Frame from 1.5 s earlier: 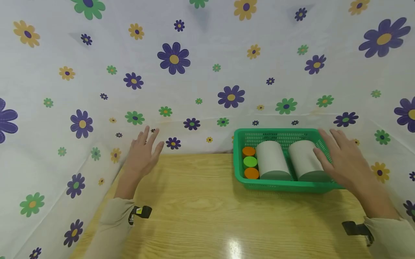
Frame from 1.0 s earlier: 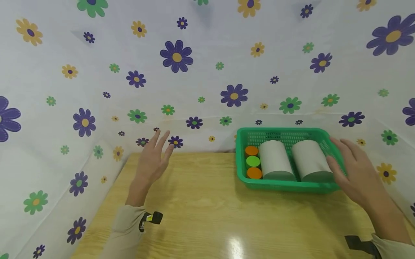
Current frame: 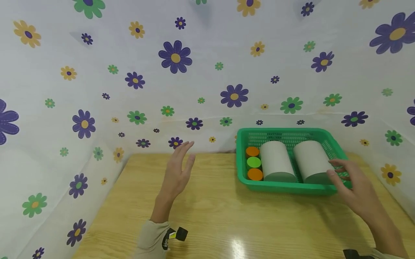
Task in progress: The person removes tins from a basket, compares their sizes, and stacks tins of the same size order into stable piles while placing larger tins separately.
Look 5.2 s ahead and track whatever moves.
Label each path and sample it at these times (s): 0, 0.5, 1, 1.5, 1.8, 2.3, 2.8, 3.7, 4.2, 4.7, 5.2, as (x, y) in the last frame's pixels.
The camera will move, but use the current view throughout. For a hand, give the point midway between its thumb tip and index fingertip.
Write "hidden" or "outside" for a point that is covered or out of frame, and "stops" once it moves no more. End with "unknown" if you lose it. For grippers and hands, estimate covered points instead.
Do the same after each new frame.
left hand: (195, 148) (209, 150) (223, 154) (235, 157) (240, 158) (252, 160) (258, 161) (264, 171) stops
right hand: (325, 166) (316, 179) (314, 186) stops

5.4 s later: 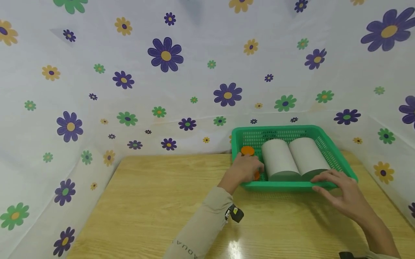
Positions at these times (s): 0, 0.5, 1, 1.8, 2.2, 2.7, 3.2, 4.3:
small orange tin: (257, 175) (257, 173) (256, 169) (252, 167) (238, 165) (231, 162) (222, 160) (198, 160)
left hand: (258, 172) (256, 171) (259, 169) (256, 165) (244, 163) (235, 160) (227, 159) (204, 157)

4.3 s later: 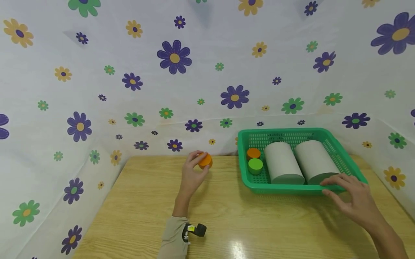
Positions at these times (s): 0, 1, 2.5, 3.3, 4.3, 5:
small orange tin: (205, 161) (200, 164) (199, 167) stops
left hand: (210, 159) (204, 163) (203, 165) (206, 159) (238, 152) (260, 158)

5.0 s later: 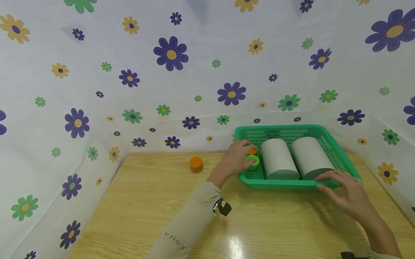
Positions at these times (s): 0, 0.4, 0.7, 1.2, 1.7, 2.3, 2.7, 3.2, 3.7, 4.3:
small green tin: (253, 162) (253, 162) (253, 162) (258, 163) (258, 161) (257, 160) (251, 162) (241, 164) (230, 162) (219, 157)
left hand: (256, 154) (261, 159) (260, 162) (259, 160) (259, 159) (259, 158) (255, 160) (246, 164) (236, 162) (224, 156)

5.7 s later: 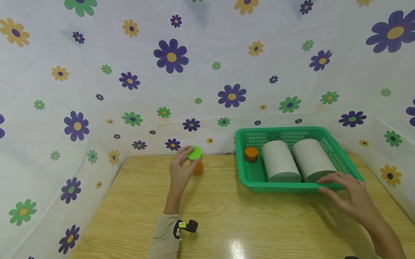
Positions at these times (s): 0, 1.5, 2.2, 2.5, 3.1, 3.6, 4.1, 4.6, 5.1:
left hand: (199, 153) (198, 158) (199, 159) (198, 158) (199, 154) (203, 153) (211, 155) (218, 155) (232, 154)

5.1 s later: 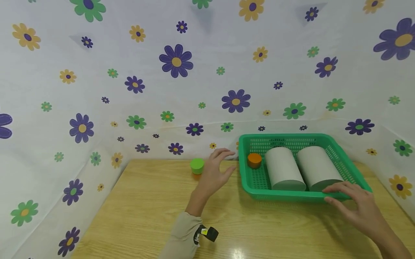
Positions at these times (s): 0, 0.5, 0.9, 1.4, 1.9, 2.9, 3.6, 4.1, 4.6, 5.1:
small orange tin: (254, 160) (254, 160) (254, 160) (254, 160) (254, 160) hidden (260, 156) (259, 158) (253, 162) (244, 166)
left hand: (235, 159) (247, 156) (259, 155) (265, 155) (264, 155) (260, 159) (261, 156) (263, 158) (260, 161) (252, 166)

